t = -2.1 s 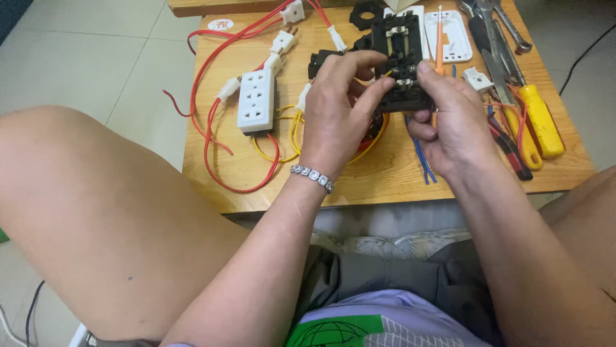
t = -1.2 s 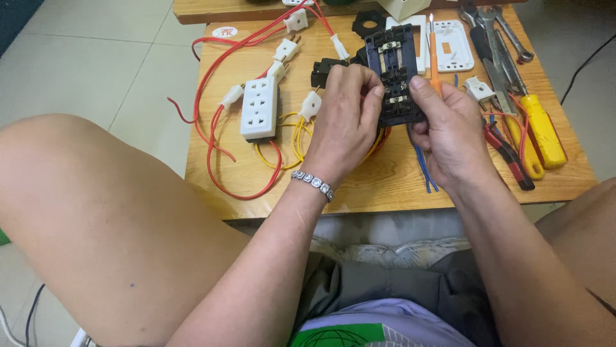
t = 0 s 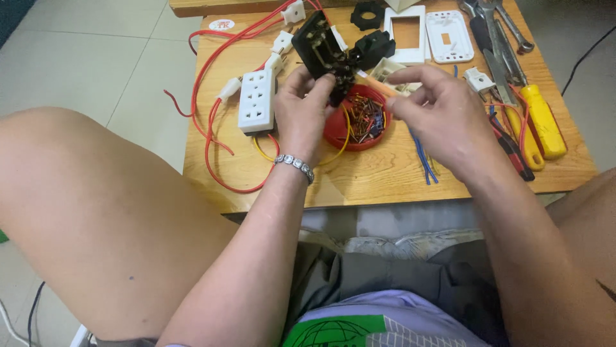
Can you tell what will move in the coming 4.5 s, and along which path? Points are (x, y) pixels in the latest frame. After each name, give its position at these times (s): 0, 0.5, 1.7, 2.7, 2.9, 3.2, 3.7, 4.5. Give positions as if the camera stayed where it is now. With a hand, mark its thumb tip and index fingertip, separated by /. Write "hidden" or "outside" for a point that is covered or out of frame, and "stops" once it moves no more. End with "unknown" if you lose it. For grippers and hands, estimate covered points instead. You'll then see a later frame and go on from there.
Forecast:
black fuse switch base: (324, 56) (338, 64) (337, 62) (343, 62) (346, 64) stops
orange tester screwdriver: (387, 90) (379, 101) (380, 100) (385, 105) (386, 110) stops
left hand: (336, 78)/(328, 70) (342, 85)/(334, 72) (342, 86)/(335, 75) (346, 90)/(341, 73) (349, 92)/(345, 75) stops
right hand: (392, 103)/(387, 83) (394, 111)/(387, 100) (395, 103)/(386, 95) (397, 117)/(393, 107) (401, 104)/(392, 125) (397, 110)/(389, 120) (396, 108)/(388, 120) (393, 120)/(389, 115)

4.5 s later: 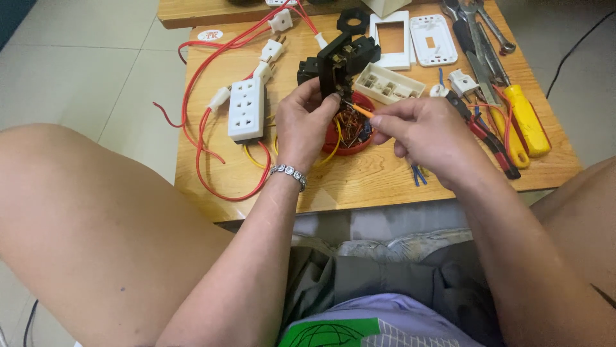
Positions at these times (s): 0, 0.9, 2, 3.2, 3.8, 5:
black fuse switch base: (335, 70) (346, 75) (351, 74) (348, 74) (343, 75) (353, 80)
orange tester screwdriver: (369, 115) (369, 120) (380, 133) (420, 96) (419, 95) (415, 90)
yellow cord with white plug: (333, 152) (334, 149) (336, 152) (349, 157) (345, 157) (355, 153)
left hand: (339, 98)/(334, 81) (339, 104)/(337, 87) (344, 105)/(344, 87) (337, 79)/(338, 87) (348, 87)/(343, 80) (341, 86)/(352, 92)
right hand: (377, 123)/(374, 119) (375, 128)/(371, 115) (380, 122)/(365, 128) (386, 87)/(382, 95) (376, 97)/(376, 95) (376, 87)/(379, 83)

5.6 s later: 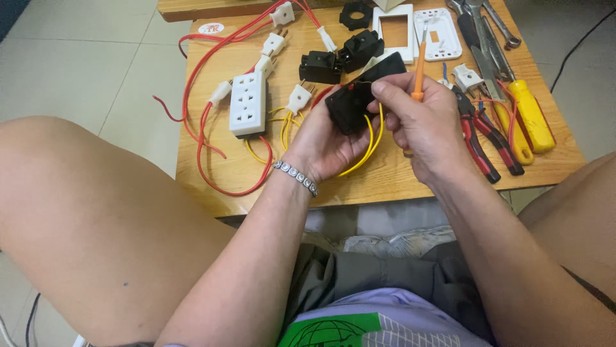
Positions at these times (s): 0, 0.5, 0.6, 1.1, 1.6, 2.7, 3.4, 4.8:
black fuse switch base: (361, 92) (364, 95) (364, 97) (378, 82) (370, 74) (373, 76) (371, 83) (387, 97)
orange tester screwdriver: (419, 81) (415, 83) (415, 84) (418, 93) (414, 88) (417, 96) (430, 80) (431, 80)
yellow cord with white plug: (364, 156) (367, 158) (367, 160) (352, 141) (352, 132) (283, 128) stops
left hand: (342, 81)/(367, 100) (346, 86)/(368, 103) (346, 84)/(367, 103) (362, 75)/(369, 67) (375, 90)/(361, 57) (378, 89)/(367, 93) (364, 88)/(360, 72) (371, 86)/(376, 80)
right hand: (376, 87)/(379, 86) (377, 92)/(380, 92) (378, 91)/(381, 92) (374, 104)/(389, 89) (373, 105)/(370, 82) (385, 87)/(391, 88) (391, 96)/(395, 84) (394, 85)/(404, 88)

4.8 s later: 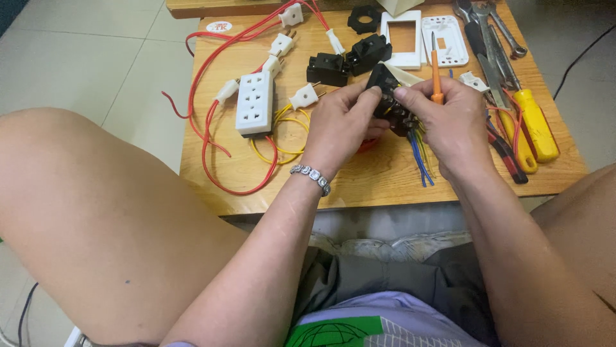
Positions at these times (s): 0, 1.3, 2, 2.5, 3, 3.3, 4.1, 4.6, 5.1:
black fuse switch base: (393, 100) (389, 94) (387, 95) (379, 89) (369, 79) (368, 80) (389, 93) (389, 92) (381, 83)
orange tester screwdriver: (436, 85) (447, 83) (440, 85) (435, 85) (403, 84) (403, 87) (428, 71) (436, 74) (434, 73)
left hand: (377, 89)/(382, 83) (388, 99)/(385, 98) (383, 101)/(380, 96) (375, 99)/(370, 95) (371, 92)/(366, 95) (373, 97)/(361, 96) (387, 95)/(378, 96) (386, 94)/(377, 97) (381, 90)/(372, 93)
right hand: (400, 89)/(409, 92) (408, 81)/(414, 90) (402, 88)/(407, 92) (399, 90)/(402, 94) (388, 94)/(394, 91) (385, 95)/(394, 94) (407, 80)/(414, 83) (406, 81)/(411, 83) (403, 83)/(404, 77)

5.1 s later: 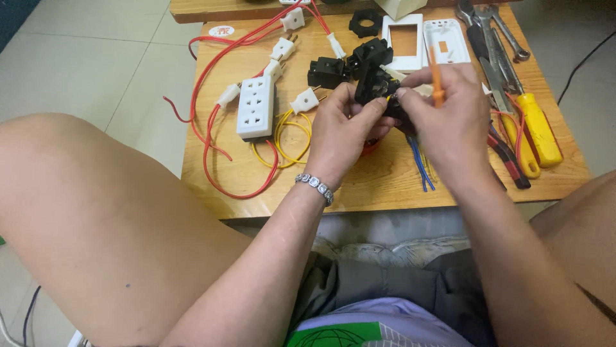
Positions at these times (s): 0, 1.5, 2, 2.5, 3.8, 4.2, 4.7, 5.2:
black fuse switch base: (383, 93) (375, 81) (382, 94) (387, 90) (392, 117) (397, 123) (396, 128) (401, 128)
orange tester screwdriver: (436, 83) (441, 85) (444, 85) (438, 79) (426, 93) (428, 93) (424, 96) (432, 94)
left hand: (383, 99)/(373, 102) (360, 91)/(356, 84) (365, 93)/(366, 93) (358, 88)/(344, 80) (368, 114)/(363, 110) (370, 118)/(366, 112) (371, 124)/(371, 118) (380, 115)/(381, 116)
right hand: (405, 92)/(406, 86) (413, 95)/(419, 76) (422, 87)/(431, 69) (411, 85)/(414, 95) (405, 101)/(408, 110) (407, 105)/(413, 119) (404, 108)/(411, 123) (409, 105)/(414, 123)

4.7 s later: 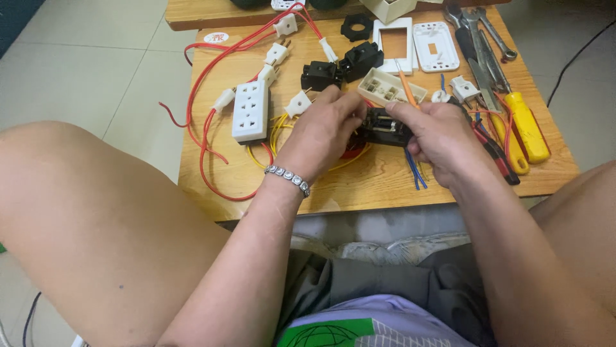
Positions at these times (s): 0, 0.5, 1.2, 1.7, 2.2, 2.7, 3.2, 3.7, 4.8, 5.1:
black fuse switch base: (383, 126) (387, 127) (386, 99) (374, 100) (359, 99) (330, 83) (330, 82) (332, 81) (334, 85) (337, 90)
orange tester screwdriver: (409, 95) (416, 92) (425, 82) (411, 78) (401, 71) (361, 105) (361, 108) (362, 116) (360, 120) (369, 132)
yellow cord with white plug: (279, 133) (281, 133) (278, 144) (278, 141) (276, 134) (271, 144) (271, 141) (262, 155) (256, 157) (255, 156)
left hand: (358, 124)/(359, 117) (366, 114)/(366, 115) (351, 93)/(347, 89) (342, 84)/(329, 80) (343, 93)/(343, 99) (328, 90)/(316, 81) (334, 93)/(323, 77) (330, 95)/(325, 72) (328, 103)/(327, 84) (332, 108)/(333, 91)
right hand: (389, 107)/(398, 122) (394, 104)/(401, 122) (397, 80)/(401, 98) (391, 87)/(388, 97) (400, 75)/(403, 87) (373, 117)/(367, 101) (376, 119)/(366, 104) (363, 129)/(372, 114) (369, 133)/(364, 122) (369, 129)/(358, 133)

